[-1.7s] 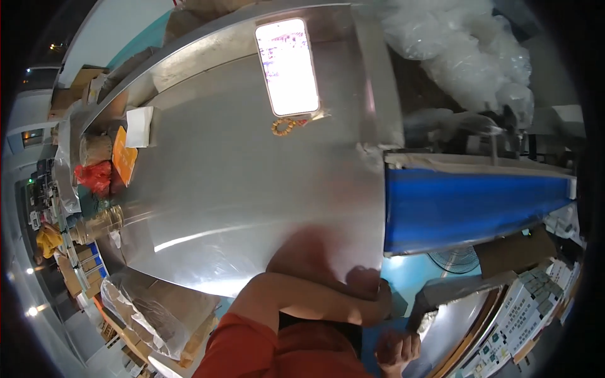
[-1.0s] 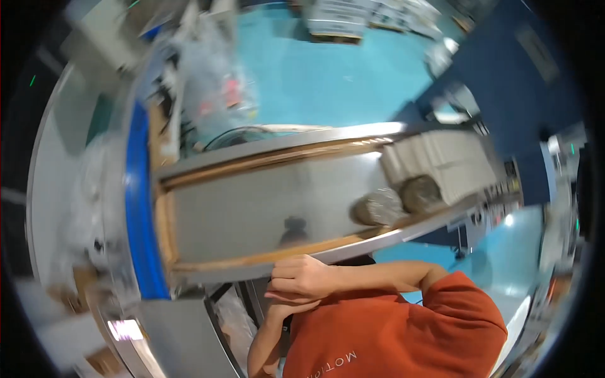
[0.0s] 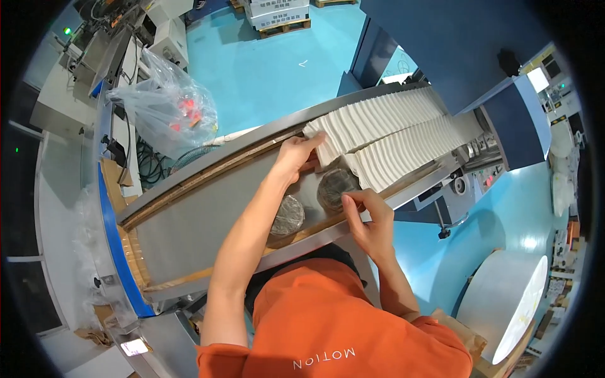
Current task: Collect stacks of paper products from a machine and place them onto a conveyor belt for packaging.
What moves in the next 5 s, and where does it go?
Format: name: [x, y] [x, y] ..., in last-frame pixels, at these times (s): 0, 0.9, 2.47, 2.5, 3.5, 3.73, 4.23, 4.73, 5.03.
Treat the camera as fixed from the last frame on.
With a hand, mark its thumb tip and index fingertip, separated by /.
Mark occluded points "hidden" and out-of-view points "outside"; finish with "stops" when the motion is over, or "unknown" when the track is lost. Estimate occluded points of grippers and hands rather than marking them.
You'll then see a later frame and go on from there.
round tape-wrapped weight: [337, 190] [337, 190] [325, 199] [326, 200] [338, 170] stops
small bunch of white napkins: [323, 140] [330, 138] [326, 248] [326, 249] [338, 205] [331, 238] [348, 328] outside hidden
thick bunch of white napkins: [376, 165] [376, 165] [364, 174] [364, 174] [434, 209] [405, 238] [366, 348] outside hidden
left hand: [323, 132]/[317, 145] [333, 131]/[317, 136] [316, 256]/[321, 230] [316, 258]/[319, 237] [336, 217]/[327, 200] [336, 253]/[336, 248] [341, 338]/[355, 318] [353, 365]/[361, 361] [349, 366]/[358, 359]
right hand: [346, 201]/[349, 197] [354, 135]/[356, 129] [363, 203]/[378, 180] [363, 204]/[377, 181] [445, 224]/[429, 206] [416, 253]/[402, 233] [351, 364]/[382, 334] outside [360, 339]/[357, 339]

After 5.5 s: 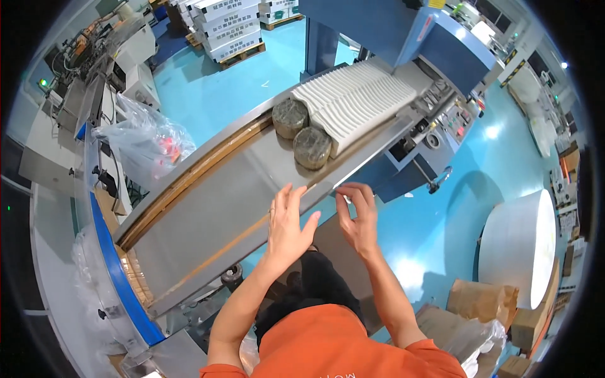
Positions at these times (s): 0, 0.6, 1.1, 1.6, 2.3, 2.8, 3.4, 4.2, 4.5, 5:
round tape-wrapped weight: [312, 147] [291, 173] [224, 173] [224, 173] [224, 173] [224, 173] [224, 173] [349, 125] [379, 113] [379, 113]
long stack of folded white napkins: [364, 112] [350, 105] [347, 112] [348, 114] [283, 160] [178, 350] [174, 377] [172, 361] [174, 366] [168, 363]
left hand: [317, 215]/[305, 189] [305, 175]/[283, 149] [309, 161]/[298, 154] [325, 161]/[310, 152] [267, 184]/[256, 182] [202, 367]/[201, 369] [203, 367]/[207, 372] [191, 371]/[189, 370] [192, 376]/[191, 371] outside/[207, 371]
right hand: [340, 198]/[340, 192] [337, 147]/[337, 138] [343, 135]/[348, 127] [390, 101]/[395, 97] [318, 153]/[330, 130] [183, 319]/[160, 298] [157, 332]/[144, 333] [340, 132]/[354, 110] [325, 165]/[326, 153] [203, 369]/[203, 350]

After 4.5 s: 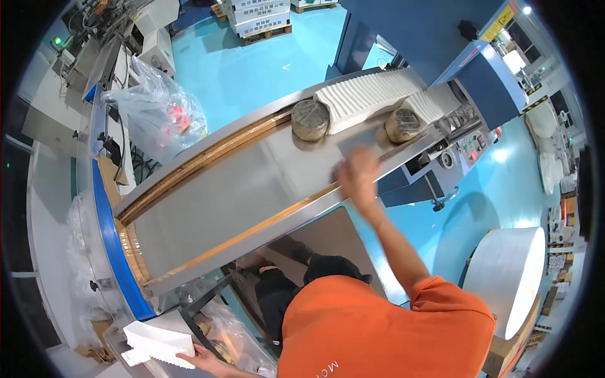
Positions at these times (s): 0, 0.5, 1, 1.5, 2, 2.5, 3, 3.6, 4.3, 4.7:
long stack of folded white napkins: [161, 343] [157, 341] [158, 347] [182, 369] [179, 369] [175, 367] [174, 366] [174, 362] stops
folded white napkin packet: hidden hidden hidden hidden [128, 377] [76, 347] stops
folded white napkin packet: hidden hidden hidden hidden hidden hidden hidden [133, 366] [83, 347] [83, 347]
folded white napkin packet: hidden hidden hidden hidden hidden hidden hidden hidden [126, 376] [86, 356]
left hand: [177, 354]/[176, 348] [198, 363]/[193, 351] [127, 332]/[124, 340] outside outside outside [189, 374]/outside [186, 369]/outside [182, 365]/outside [182, 363]/outside
right hand: [342, 170]/[346, 159] [192, 351]/[192, 331] [177, 341]/[190, 321] [160, 330]/[160, 320] [163, 324]/[169, 321] [156, 329]/[166, 324] [160, 332]/[166, 323] [164, 322]/[168, 319] [157, 319]/[164, 316] [158, 324]/[168, 320]

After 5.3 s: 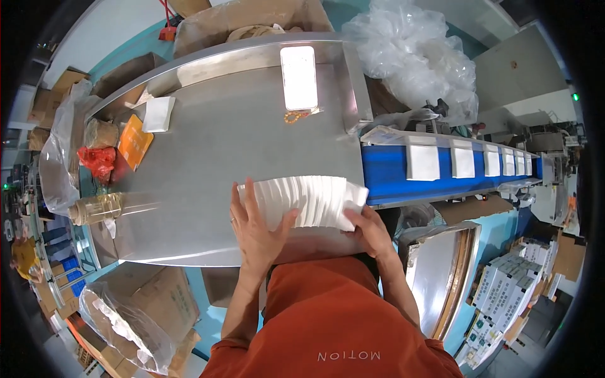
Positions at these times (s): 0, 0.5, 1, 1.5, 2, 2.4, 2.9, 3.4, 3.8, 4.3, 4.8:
long stack of folded white napkins: [302, 201] [308, 203] [310, 203] [310, 203] [315, 203] [317, 199] [320, 200] [325, 201] [318, 200] stops
folded white napkin packet: [354, 202] [508, 163] [508, 163] [508, 163] [508, 163] [508, 163] [508, 163] hidden hidden hidden hidden
folded white napkin packet: hidden [358, 198] [509, 164] [509, 164] [509, 164] [509, 164] [509, 164] [509, 164] hidden hidden hidden
folded white napkin packet: hidden hidden hidden hidden [356, 205] [490, 163] [490, 163] [490, 163] [490, 163] [490, 163] hidden
folded white napkin packet: hidden hidden hidden hidden hidden hidden hidden hidden [372, 176] [506, 164] [506, 164]
folded white napkin packet: hidden hidden hidden hidden hidden hidden hidden hidden hidden [362, 185] [492, 164]
left hand: [295, 212]/[248, 179] [305, 214]/[261, 178] [310, 215]/[268, 178] [318, 214]/[277, 176] [316, 211]/[276, 174] [328, 218]/[291, 177] [330, 219]/[298, 176] [335, 221]/[306, 176] [314, 208]/[282, 181] [323, 213]/[289, 182] [321, 214]/[284, 183]
right hand: [357, 201]/[349, 198] [357, 201]/[348, 198] [353, 197]/[344, 196] [349, 198]/[340, 197] [354, 203]/[341, 204] [349, 196]/[344, 192] [345, 199]/[345, 191] [348, 197]/[347, 190] [372, 196]/[363, 194] [360, 200]/[351, 198] [335, 209]/[332, 206]

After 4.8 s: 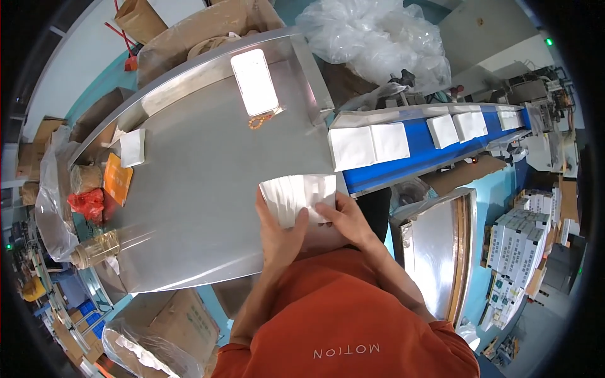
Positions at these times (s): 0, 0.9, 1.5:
folded white napkin packet: [321, 194] [413, 135] [413, 135]
left hand: [304, 212]/[262, 188] [313, 210]/[279, 187] [320, 211]/[287, 184]
right hand: [318, 204]/[316, 201] [314, 190]/[313, 182] [317, 190]/[314, 184]

